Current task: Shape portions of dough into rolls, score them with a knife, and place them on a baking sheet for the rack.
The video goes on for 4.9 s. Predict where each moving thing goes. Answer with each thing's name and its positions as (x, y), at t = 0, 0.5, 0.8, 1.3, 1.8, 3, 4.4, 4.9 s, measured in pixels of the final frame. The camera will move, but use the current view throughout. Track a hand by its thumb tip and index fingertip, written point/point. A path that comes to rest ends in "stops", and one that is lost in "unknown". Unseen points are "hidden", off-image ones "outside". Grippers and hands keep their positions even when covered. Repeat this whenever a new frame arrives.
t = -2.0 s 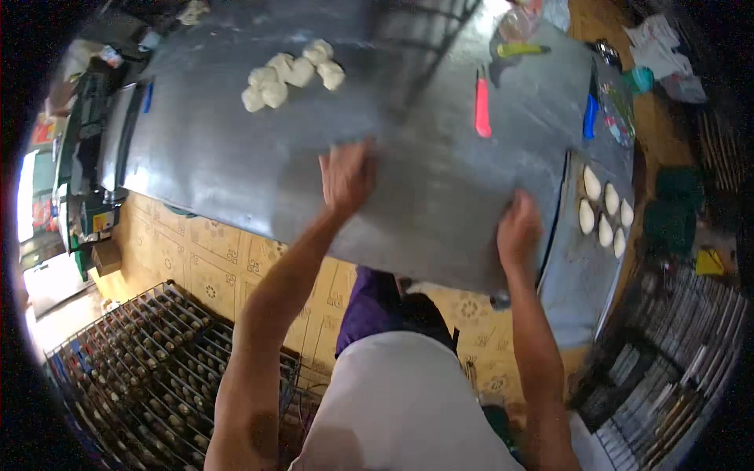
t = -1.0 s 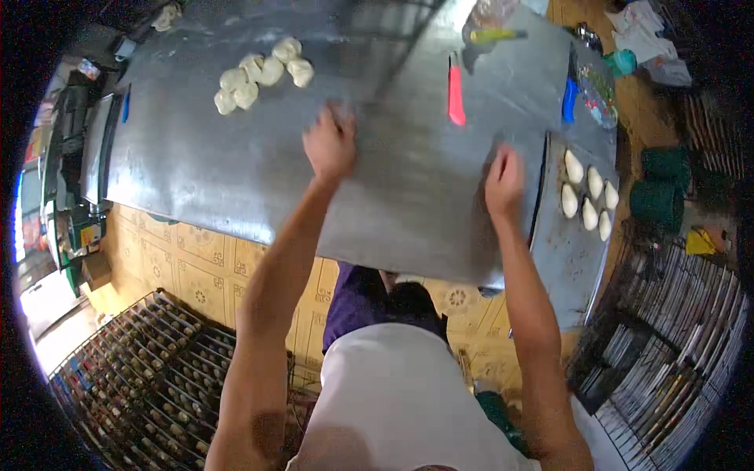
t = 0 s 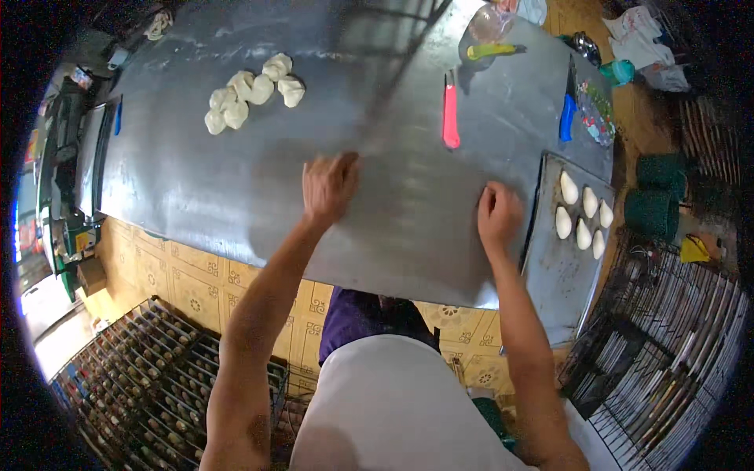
dough piece: hidden hidden hidden (480, 172) (555, 253) (556, 264) stops
dough piece: hidden hidden hidden (364, 151) (421, 237) (576, 272) stops
left hand: (357, 163)/(351, 150) (371, 133)/(362, 119) (372, 148)/(365, 138) (374, 143)/(372, 123) (418, 235)/(413, 224) (286, 165)/(260, 144) (348, 244)/(344, 223) (351, 181)/(340, 164)
right hand: (488, 187)/(491, 181) (490, 160)/(495, 155) (486, 168)/(490, 164) (491, 157)/(500, 151) (550, 261)/(560, 249) (463, 213)/(475, 193) (465, 256)/(470, 241) (482, 215)/(485, 209)

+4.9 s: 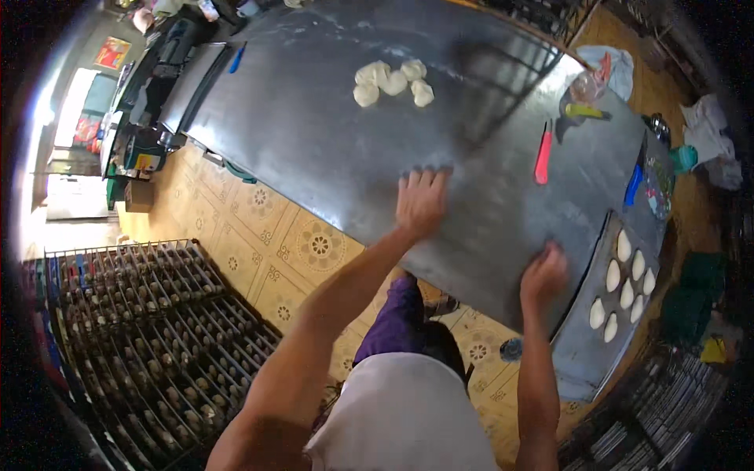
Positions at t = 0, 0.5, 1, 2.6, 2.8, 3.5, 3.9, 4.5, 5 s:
dough piece: hidden hidden hidden hidden hidden (552, 207) (560, 202) (614, 307) (620, 339)
dough piece: hidden hidden hidden (476, 177) hidden hidden hidden (482, 247) (574, 335)
left hand: (449, 188)/(444, 172) (463, 167)/(463, 150) (448, 169)/(448, 153) (482, 150)/(475, 143) (476, 176)/(469, 167) (488, 170)/(483, 158) (500, 166)/(498, 151) (472, 240)/(468, 232) (556, 338)/(557, 324)
right hand: (546, 252)/(550, 248) (559, 225)/(563, 220) (554, 232)/(557, 222) (567, 198)/(572, 195) (556, 224)/(560, 221) (564, 196)/(569, 195) (577, 189)/(584, 188) (606, 312)/(619, 306) (565, 347)/(577, 334)

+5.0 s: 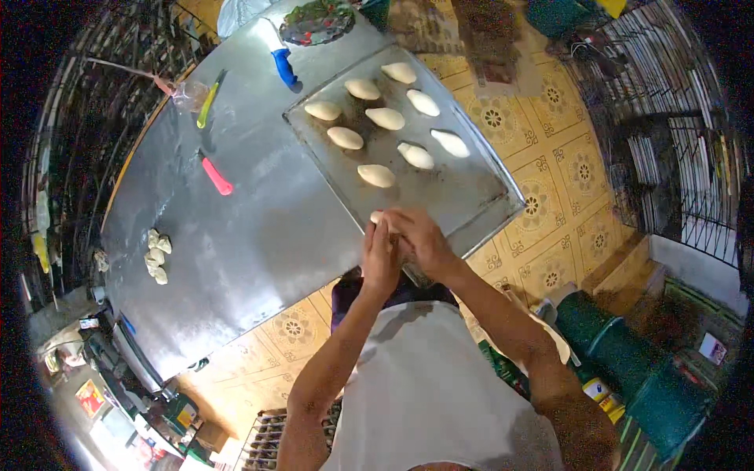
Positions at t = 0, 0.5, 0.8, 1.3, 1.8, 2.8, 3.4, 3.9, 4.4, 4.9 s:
dough piece: (379, 219) (399, 214) stops
dough piece: (164, 244) (164, 244) (173, 242) (189, 240) (327, 250) hidden hidden hidden hidden hidden
dough piece: (153, 237) (153, 237) (153, 237) (195, 247) hidden hidden hidden hidden hidden hidden
left hand: (388, 230)/(384, 215) (276, 263)/(273, 256) (172, 240)/(157, 236) (202, 244)/(190, 239) (236, 284)/(228, 282) (222, 248)/(212, 244) (230, 269)/(218, 259) (217, 259)/(203, 248) (209, 242)/(199, 234) (218, 244)/(209, 242)
right hand: (395, 232)/(390, 210) (331, 244)/(328, 220) (279, 226)/(275, 201) (267, 232)/(266, 204) (336, 248)/(325, 234) (272, 197)/(267, 189) (302, 211)/(300, 208) (294, 191)/(292, 186) (276, 180)/(270, 174) (285, 172)/(280, 167)

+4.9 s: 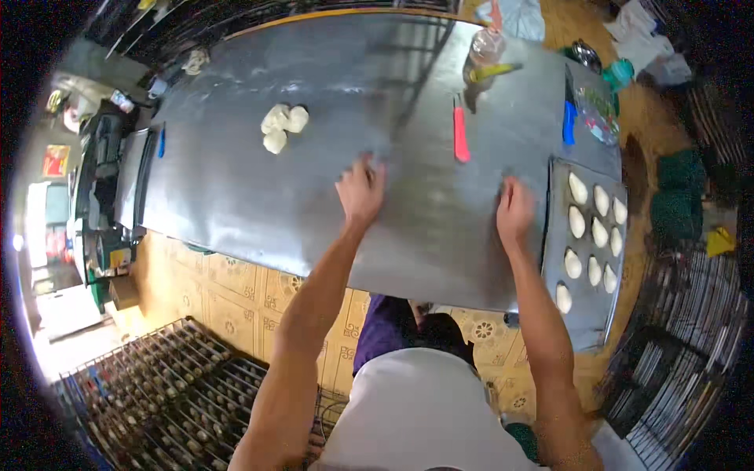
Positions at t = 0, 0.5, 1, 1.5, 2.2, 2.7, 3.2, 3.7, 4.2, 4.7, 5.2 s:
dough piece: hidden hidden hidden hidden hidden hidden hidden (490, 200) (577, 295) (579, 288) (580, 304)
dough piece: hidden hidden hidden hidden hidden (389, 200) (397, 193) (394, 194) (485, 286) (592, 307) (593, 302)
left hand: (379, 180)/(367, 167) (379, 198)/(368, 181) (388, 198)/(379, 183) (387, 169)/(380, 162) (401, 192)/(395, 181) (402, 190)/(397, 177) (409, 187)/(403, 178) (392, 198)/(394, 180) (486, 284)/(483, 275) (592, 307)/(589, 294) (575, 306)/(584, 291)
right hand: (506, 192)/(506, 185) (505, 207)/(505, 197) (506, 208)/(506, 203) (500, 189)/(502, 183) (499, 186)/(500, 180) (496, 190)/(497, 185) (494, 189)/(498, 182) (492, 205)/(500, 192) (578, 300)/(586, 288) (594, 315)/(598, 303) (595, 312)/(600, 302)

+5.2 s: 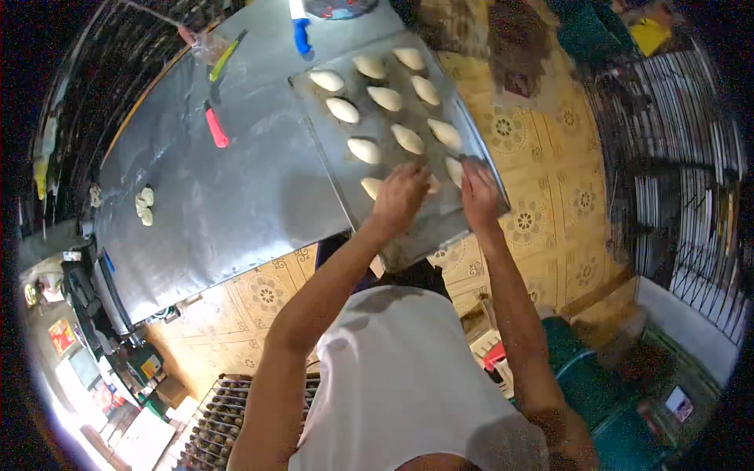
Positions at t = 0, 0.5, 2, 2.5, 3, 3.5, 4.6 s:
red-handled knife: (216, 126) (216, 126) (335, 92) (369, 96) (379, 82) (414, 71) (415, 111)
left hand: (426, 190)/(427, 167) (296, 218)/(295, 205) (337, 91)/(331, 78) (342, 90)/(339, 73) (373, 79)/(370, 67) (388, 74)/(384, 58) (362, 92)/(359, 76)
right hand: (468, 181)/(468, 167) (269, 163)/(272, 148) (345, 95)/(337, 78) (373, 109)/(364, 94) (383, 77)/(381, 66) (417, 90)/(411, 76) (421, 127)/(417, 101)

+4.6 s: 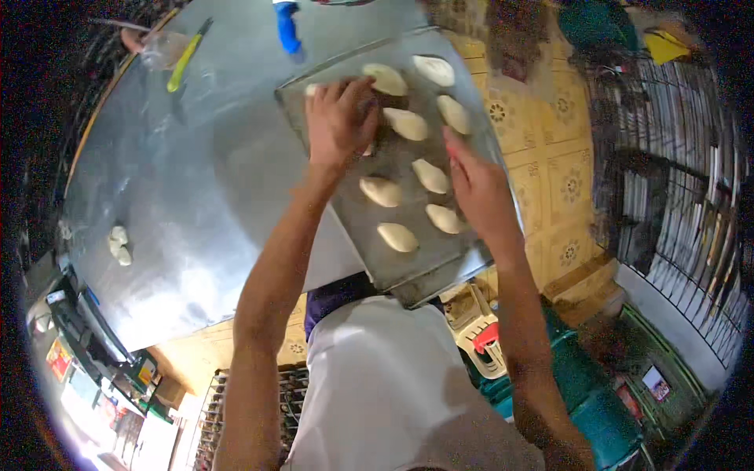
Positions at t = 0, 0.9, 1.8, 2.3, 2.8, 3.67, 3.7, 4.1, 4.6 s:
red-handled knife: (450, 146) (386, 150) (434, 161) (454, 115) (477, 156) (389, 210) (400, 219) (416, 229) (430, 188)
left hand: (376, 109)/(374, 87) (360, 157)/(354, 131) (412, 139)/(409, 116) (440, 122)/(443, 99) (445, 132)/(445, 106) (376, 197)/(373, 178) (375, 196)/(373, 177) (387, 204)/(384, 181) (421, 186)/(420, 162)
right hand: (454, 165)/(451, 130) (395, 172)/(385, 142) (443, 171)/(435, 146) (462, 130)/(458, 107) (482, 168)/(476, 147) (404, 229)/(397, 203) (407, 234)/(400, 208) (421, 237)/(415, 209) (439, 202)/(434, 177)

